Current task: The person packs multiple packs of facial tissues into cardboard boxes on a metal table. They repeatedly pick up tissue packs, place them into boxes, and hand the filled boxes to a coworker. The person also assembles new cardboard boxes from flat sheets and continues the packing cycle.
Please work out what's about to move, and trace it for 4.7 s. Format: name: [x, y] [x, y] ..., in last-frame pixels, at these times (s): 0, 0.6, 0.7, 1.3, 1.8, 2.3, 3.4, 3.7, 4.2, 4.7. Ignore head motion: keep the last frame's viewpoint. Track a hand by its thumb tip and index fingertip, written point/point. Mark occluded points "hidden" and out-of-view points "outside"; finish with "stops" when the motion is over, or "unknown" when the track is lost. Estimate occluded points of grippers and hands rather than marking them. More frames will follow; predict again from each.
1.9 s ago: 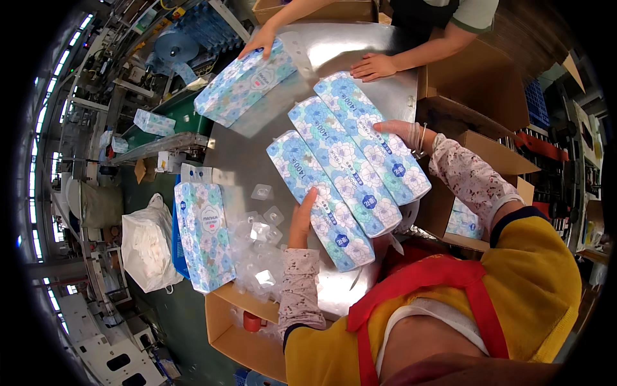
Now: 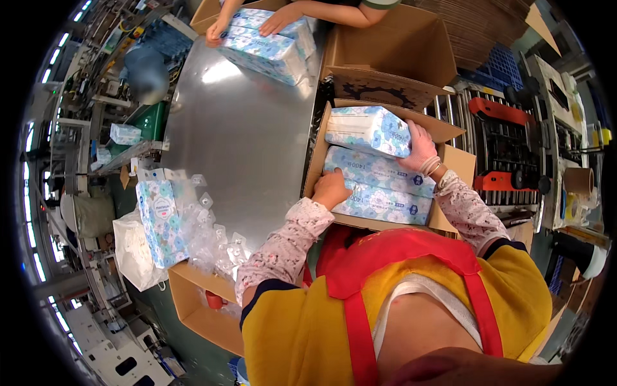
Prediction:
bunch of three blue floral tissue packs: [378, 170] [392, 170] [393, 167] [391, 169] [393, 171] [393, 171] hidden hidden hidden hidden
brown printed cardboard box: [386, 174] [386, 174] [386, 174] [386, 174] [405, 172] [395, 164] [487, 141] [506, 139] [518, 146] [518, 146]
brown printed cardboard box: hidden hidden hidden [510, 257] [510, 257] [510, 257] [510, 257] [510, 257] [500, 272] [489, 264]
left hand: [351, 189]/[336, 166] [375, 132]/[353, 124] [381, 140]/[362, 122] [382, 156]/[365, 132] [331, 169]/[303, 144] [355, 219]/[373, 182] [429, 139]/[409, 124] [453, 117]/[443, 101] [490, 131]/[481, 121] [403, 212]/[397, 212]
right hand: [400, 154]/[410, 118] [409, 169]/[411, 135] [414, 189]/[417, 148] [417, 207]/[426, 157] [467, 192]/[476, 191] [402, 180]/[411, 167] [469, 129]/[481, 121] [493, 132]/[500, 127] [446, 255]/[463, 244] [469, 264]/[470, 263]

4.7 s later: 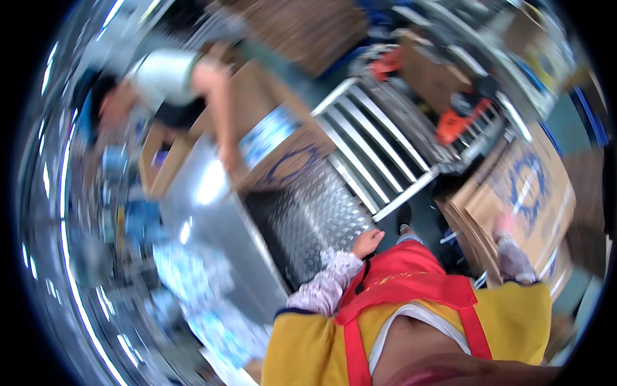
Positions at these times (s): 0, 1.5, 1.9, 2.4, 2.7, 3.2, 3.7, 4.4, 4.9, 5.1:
brown printed cardboard box: [519, 193] [478, 265] [309, 280] [293, 273] [296, 281] [303, 284] [307, 250] [319, 254] [301, 231] [312, 235]
left hand: [383, 233]/[381, 234] [440, 287]/[440, 251] [274, 313]/[272, 302] [265, 302]/[258, 295] [242, 293]/[230, 282] [248, 262]/[225, 261] [263, 265]/[240, 238] [308, 248]/[264, 228] [248, 251]/[242, 245] [258, 261]/[252, 251]
right hand: [497, 212]/[499, 209] [445, 327]/[420, 323] [344, 293]/[266, 279] [380, 173]/[360, 138] [407, 220]/[407, 209] [362, 316]/[360, 273] [343, 210]/[345, 190] [308, 229]/[298, 204] [399, 156]/[409, 159] [403, 171]/[410, 179]

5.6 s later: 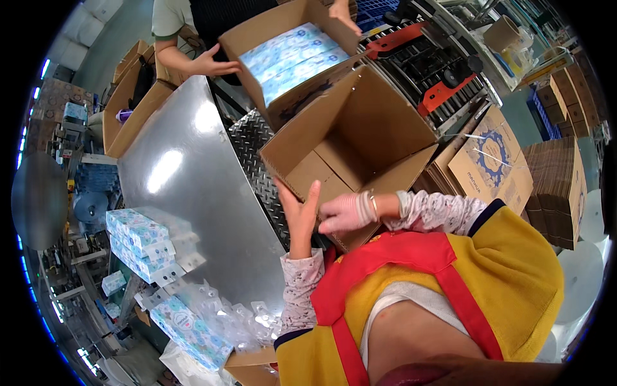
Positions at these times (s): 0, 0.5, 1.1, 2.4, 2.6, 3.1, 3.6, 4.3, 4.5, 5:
brown printed cardboard box: [349, 154] [322, 184] [309, 175] [333, 155] [337, 155] [292, 182] [227, 245] stops
bunch of three blue floral tissue packs: [141, 244] [141, 244] [141, 244] [141, 244] [141, 244] [141, 244] [140, 251] [203, 226] [199, 222] [185, 235]
left hand: [296, 188]/[280, 176] [239, 240]/[234, 226] [222, 246]/[218, 238] [257, 200]/[254, 196] [271, 206]/[263, 200] [242, 185]/[236, 184] [148, 289]/[144, 302] [198, 274]/[193, 268] [175, 270]/[185, 257] [188, 283]/[187, 268]
right hand: [330, 223]/[339, 218] [358, 223]/[355, 196] [340, 213]/[328, 186] [409, 131]/[405, 123] [410, 100]/[410, 89] [369, 164]/[366, 160] [200, 177]/[207, 176] [185, 199]/[193, 188] [165, 199]/[174, 196] [149, 212]/[149, 211]

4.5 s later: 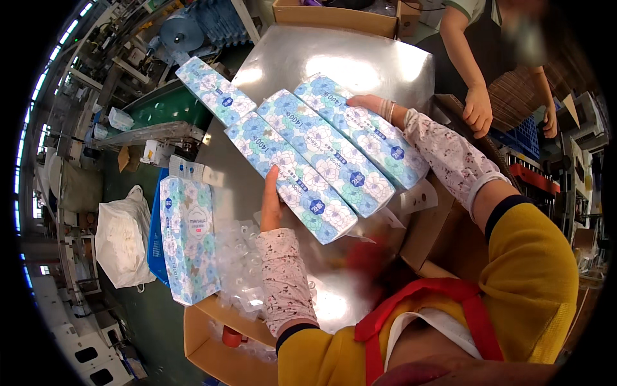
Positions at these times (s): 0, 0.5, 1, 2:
bunch of three blue floral tissue packs: [326, 152] [310, 149] [465, 206] [399, 224]
left hand: [274, 168]/[288, 167] [272, 193]/[275, 177] [375, 299]/[382, 283] [385, 272]/[379, 254]
right hand: [344, 105]/[343, 111] [350, 98]/[331, 94] [549, 279]/[534, 233] [410, 206]/[400, 183]

